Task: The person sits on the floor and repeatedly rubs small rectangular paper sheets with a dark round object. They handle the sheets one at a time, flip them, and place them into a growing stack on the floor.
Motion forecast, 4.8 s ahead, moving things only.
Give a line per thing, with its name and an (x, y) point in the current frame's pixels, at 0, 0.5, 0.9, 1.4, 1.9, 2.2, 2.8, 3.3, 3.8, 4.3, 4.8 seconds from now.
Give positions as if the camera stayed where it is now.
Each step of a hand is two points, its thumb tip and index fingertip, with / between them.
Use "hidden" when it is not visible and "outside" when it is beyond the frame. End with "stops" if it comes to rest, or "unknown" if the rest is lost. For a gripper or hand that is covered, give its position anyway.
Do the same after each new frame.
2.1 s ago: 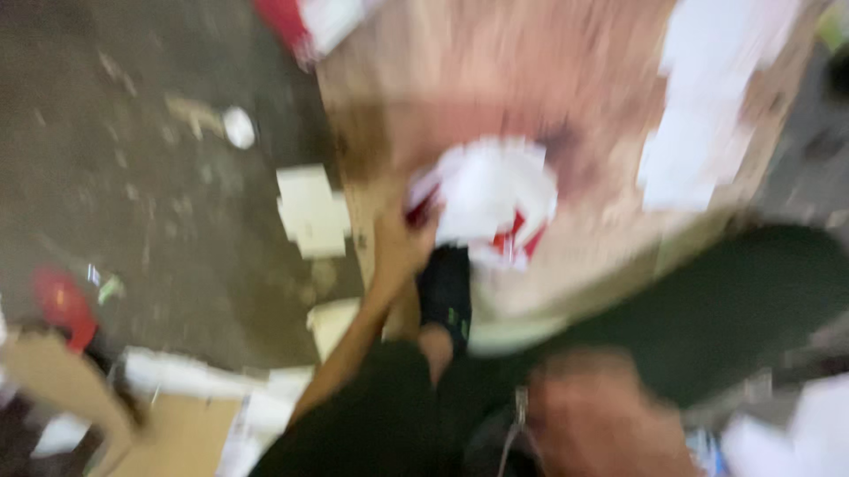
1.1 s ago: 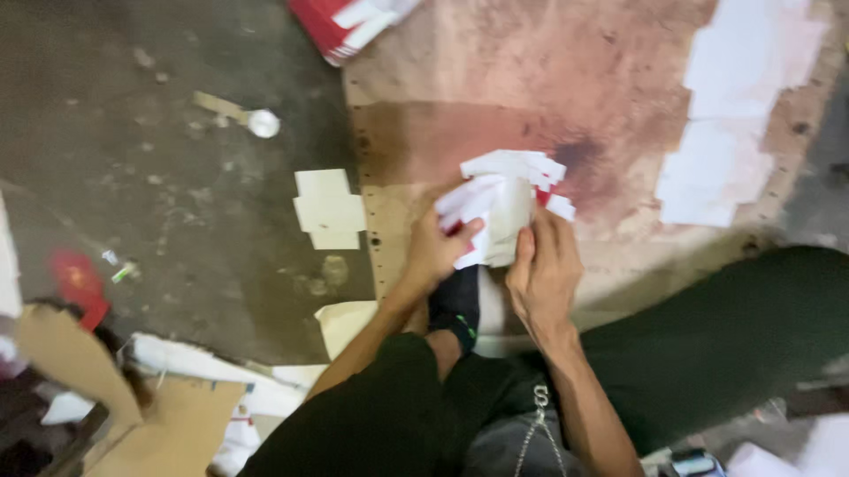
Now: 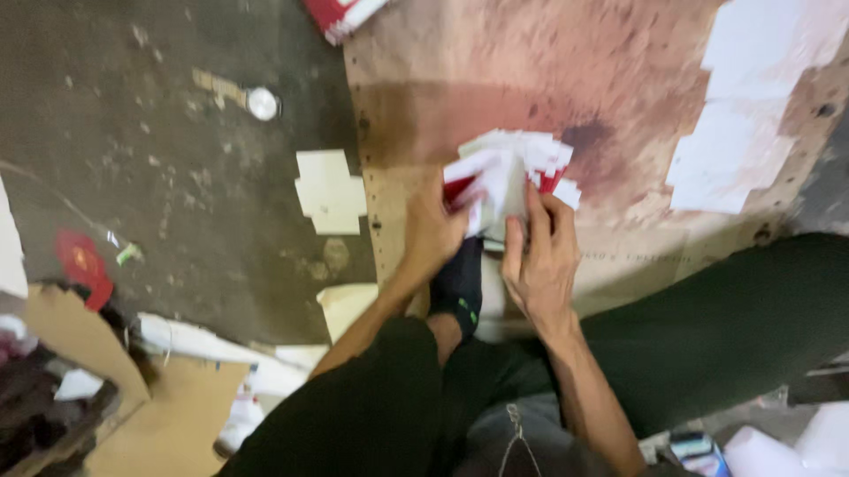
stack of red and white paper sheets: (497, 186) (471, 179) (482, 183) (498, 191) (490, 198) (489, 196) (486, 191) (511, 164) (505, 182) (513, 190) (508, 196)
left hand: (465, 186)/(451, 162) (448, 179)/(440, 157) (456, 187)/(443, 176) (472, 181)/(455, 161) (470, 190)/(454, 163) (468, 191)/(453, 173) (472, 184)/(457, 166) (469, 188)/(456, 183) (495, 199)/(479, 178) (490, 197)/(486, 161) (500, 219)/(502, 168)
right hand: (515, 219)/(525, 190) (512, 218)/(530, 193) (496, 235)/(518, 211) (515, 223)/(521, 202) (511, 221)/(521, 200) (510, 226)/(520, 207) (511, 217)/(519, 197) (509, 222)/(520, 201) (521, 213)/(529, 198) (519, 229)/(513, 195) (584, 174)/(597, 150)

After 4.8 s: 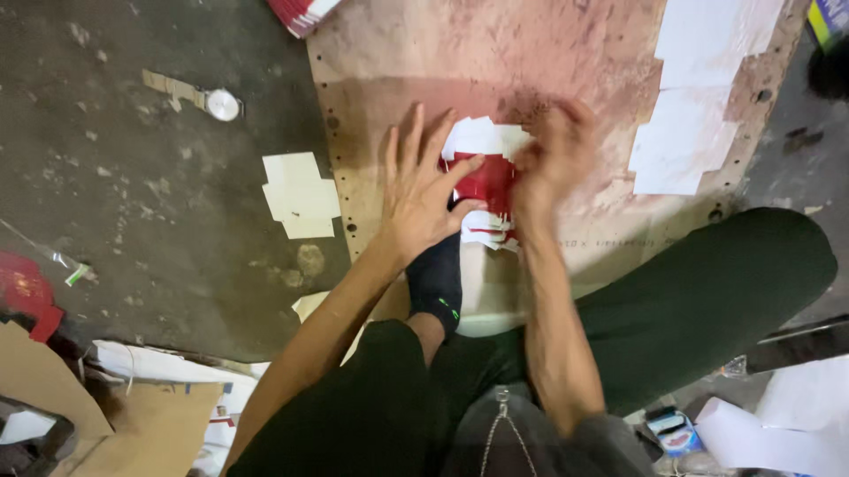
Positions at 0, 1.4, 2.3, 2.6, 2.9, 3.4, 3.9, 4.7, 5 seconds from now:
stack of red and white paper sheets: (486, 179) (465, 209) (505, 179) (514, 188) (521, 153) (495, 196) (506, 188) (500, 182) (490, 186)
left hand: (478, 203)/(478, 151) (467, 199)/(472, 181) (527, 218)/(498, 124) (525, 202)/(513, 125) (491, 202)/(506, 122) (498, 209)/(496, 181) (472, 223)/(474, 179) (498, 204)/(468, 131) (455, 176)/(462, 149)
right hand: (561, 154)/(572, 130) (497, 204)/(506, 175) (651, 207)/(608, 106) (596, 237)/(586, 129) (460, 259)/(505, 171) (536, 175)/(546, 138) (550, 189)/(577, 146) (521, 200)/(554, 119) (466, 237)/(484, 180)

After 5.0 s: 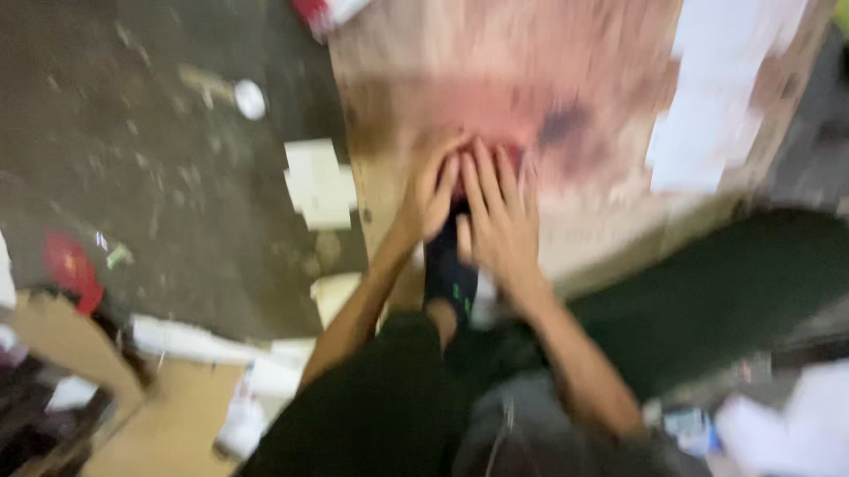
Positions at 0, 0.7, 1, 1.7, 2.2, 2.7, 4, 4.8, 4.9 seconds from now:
stack of red and white paper sheets: (488, 166) (475, 158) (476, 149) (471, 181) (472, 157) (498, 163) (469, 185) (498, 91) (497, 90)
left hand: (455, 161)/(461, 134) (456, 162)/(459, 144) (466, 158)/(459, 140) (473, 182)/(465, 155) (468, 188)/(465, 150) (474, 182)/(471, 152) (476, 178)/(484, 158) (438, 134)/(459, 91) (437, 134)/(459, 94)
right hand: (466, 216)/(479, 155) (480, 198)/(482, 150) (490, 185)/(518, 123) (491, 181)/(499, 131) (500, 185)/(516, 131) (493, 170)/(511, 136) (500, 179)/(492, 137) (535, 88)/(576, 18) (546, 77)/(583, 9)

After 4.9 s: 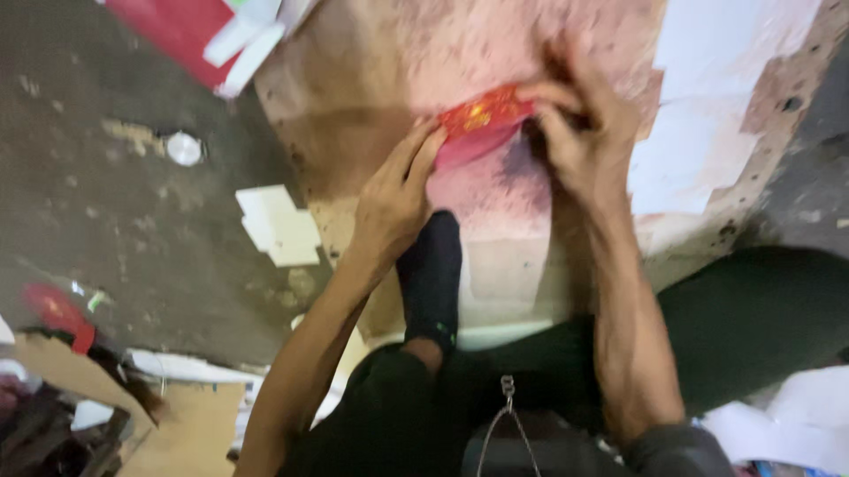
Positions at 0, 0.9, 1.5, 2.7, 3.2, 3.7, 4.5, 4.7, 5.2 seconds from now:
stack of red and white paper sheets: (480, 126) (625, 2) (620, 19) (586, 23) (589, 48) (558, 56) (592, 62) (618, 26) (582, 36)
dark round rubbing pad: outside outside outside outside (720, 74) (646, 19) (842, 57) (685, 85) (678, 30)
left hand: (417, 170)/(438, 131) (618, 24)/outside (557, 80)/(597, 15) (521, 73)/(553, 11) (574, 94)/outside (561, 108)/outside (562, 93)/outside (583, 79)/outside (584, 83)/outside
right hand: (537, 107)/(577, 40) (552, 74)/outside (605, 55)/outside outside (675, 67)/(752, 4) (625, 63)/outside (778, 56)/outside (642, 65)/outside (657, 46)/outside

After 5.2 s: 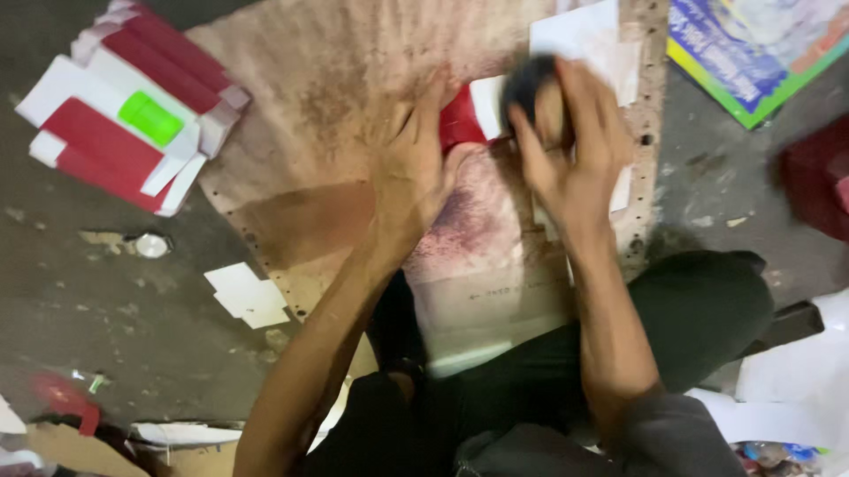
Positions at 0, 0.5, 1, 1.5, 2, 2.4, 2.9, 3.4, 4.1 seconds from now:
stack of red and white paper sheets: (475, 113) (487, 103) (486, 115) (459, 118) (497, 93) (484, 104) (514, 102) (496, 96) (534, 87)
dark round rubbing pad: (541, 103) (598, 73) (577, 119) (492, 86) (610, 64) (539, 124) (772, 20) stops
single red and white paper sheet: hidden hidden hidden hidden hidden hidden hidden (550, 127) (789, 113)
left hand: (489, 147)/(450, 71) (478, 153)/(439, 78) (469, 143)/(429, 66) (482, 146)/(441, 53) (490, 133)/(446, 57) (482, 131)/(471, 77) (459, 127)/(467, 77) (526, 136)/(503, 45) (482, 110)/(499, 63)
right hand: (534, 114)/(577, 67) (594, 114)/(603, 68) (548, 109)/(575, 71) (506, 102)/(529, 54) (580, 71)/(621, 19) (522, 118)/(561, 81) (594, 119)/(671, 49) (586, 127)/(589, 106) (814, 150)/(821, 150)

